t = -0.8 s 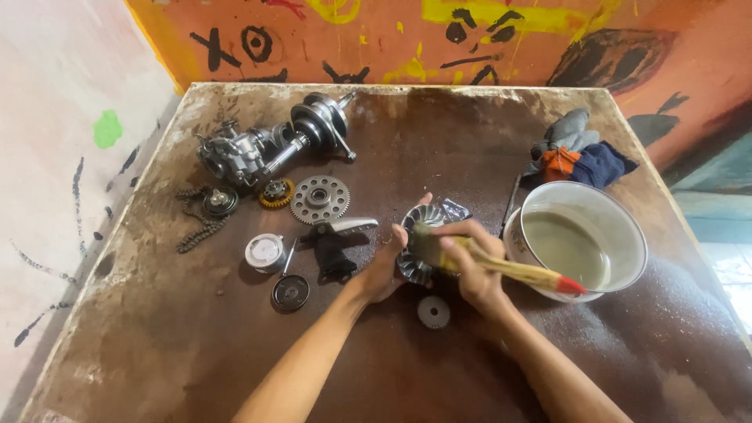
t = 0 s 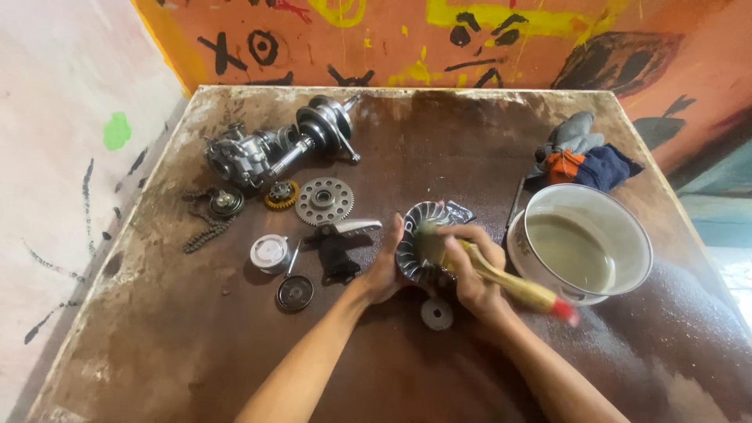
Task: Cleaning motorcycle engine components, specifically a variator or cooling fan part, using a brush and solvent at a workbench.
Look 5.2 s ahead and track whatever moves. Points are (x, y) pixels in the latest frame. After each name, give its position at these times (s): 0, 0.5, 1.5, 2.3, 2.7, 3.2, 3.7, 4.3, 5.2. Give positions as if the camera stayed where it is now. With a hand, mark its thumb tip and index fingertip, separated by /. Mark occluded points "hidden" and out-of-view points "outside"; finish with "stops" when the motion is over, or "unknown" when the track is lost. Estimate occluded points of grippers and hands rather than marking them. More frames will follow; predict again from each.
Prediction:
finned metal variator fan disc: (425, 242) (421, 238) (427, 235) (417, 233) (423, 238) (423, 233) (423, 230) (426, 232) (414, 230)
wooden paintbrush with red tip: (493, 276) (480, 270) (582, 223) (483, 267) (486, 257) (486, 256) (487, 258) (480, 258) (481, 261)
left hand: (391, 211)/(443, 230) (399, 220)/(428, 225) (387, 209)/(433, 190) (388, 205)/(430, 199) (392, 215)/(422, 207) (391, 206)/(426, 208) (392, 209)/(411, 203) (402, 217)/(434, 218) (391, 205)/(422, 190)
right hand: (451, 241)/(445, 232) (437, 244)/(432, 234) (526, 190)/(520, 187) (437, 236)/(431, 232) (451, 225)/(447, 218) (451, 225)/(447, 217) (447, 227)/(444, 215) (452, 228)/(450, 218) (439, 233)/(433, 228)

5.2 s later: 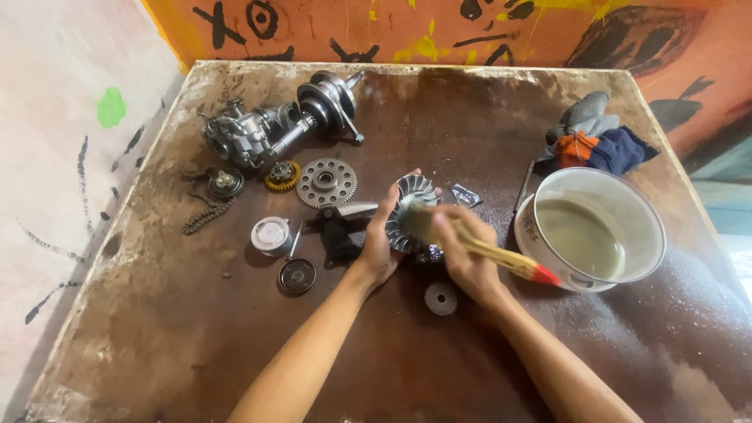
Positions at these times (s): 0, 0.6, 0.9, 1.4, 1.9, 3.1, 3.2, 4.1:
left hand: (388, 188)/(420, 173) (372, 194)/(410, 164) (383, 190)/(427, 171) (370, 187)/(421, 168) (369, 188)/(414, 165) (390, 189)/(431, 173) (389, 188)/(428, 173) (374, 187)/(426, 177)
right hand: (437, 217)/(431, 212) (457, 206)/(450, 195) (447, 209)/(441, 200) (443, 214)/(438, 206) (444, 216)/(436, 205) (445, 211)/(438, 201) (438, 221)/(434, 207) (431, 226)/(425, 212)

